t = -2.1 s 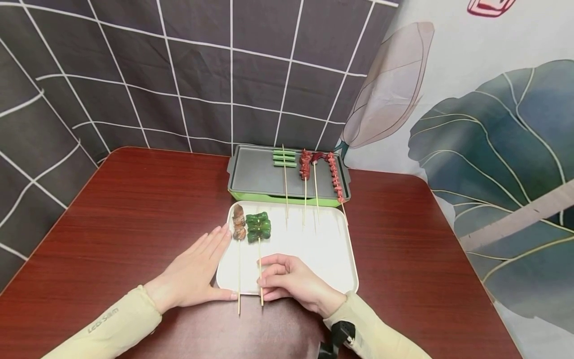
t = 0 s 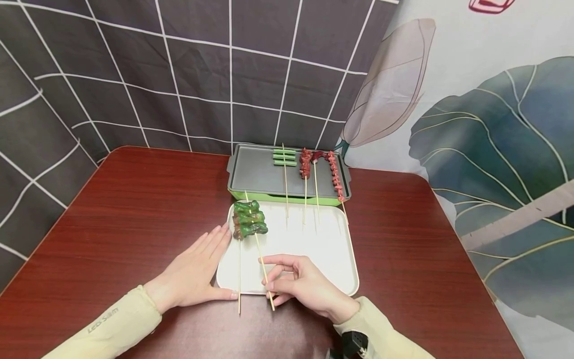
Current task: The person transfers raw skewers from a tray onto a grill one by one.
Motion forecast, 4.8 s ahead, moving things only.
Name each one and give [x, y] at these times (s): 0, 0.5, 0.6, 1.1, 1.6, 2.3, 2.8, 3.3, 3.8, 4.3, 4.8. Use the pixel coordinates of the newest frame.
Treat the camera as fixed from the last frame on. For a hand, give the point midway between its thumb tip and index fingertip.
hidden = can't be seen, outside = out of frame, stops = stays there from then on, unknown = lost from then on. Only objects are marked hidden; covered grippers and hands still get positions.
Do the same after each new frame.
green pepper skewer: [252, 221] [256, 206] [256, 202] [261, 179] [258, 162] [260, 163] stops
right hand: [264, 275] [268, 263] [269, 259] [269, 228] [263, 203] [260, 196] [261, 190] [264, 189] [265, 193] [265, 201] [270, 213]

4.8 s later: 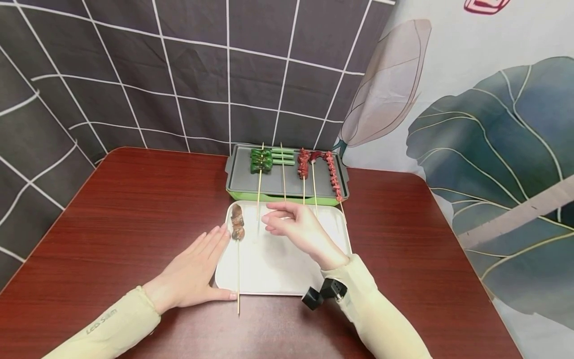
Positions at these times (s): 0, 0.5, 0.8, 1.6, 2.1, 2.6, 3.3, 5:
right hand: [268, 213] [270, 230] [270, 242] [263, 264] [247, 273] [243, 271] [249, 274] [256, 277]

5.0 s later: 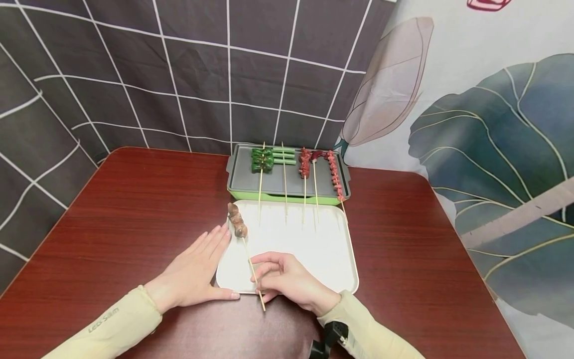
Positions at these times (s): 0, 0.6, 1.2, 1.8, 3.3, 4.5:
brown meat skewer: [239, 227] [237, 219] [238, 203] [246, 175] [245, 167] [244, 166]
right hand: [257, 276] [257, 273] [256, 258] [257, 227] [244, 198] [251, 196]

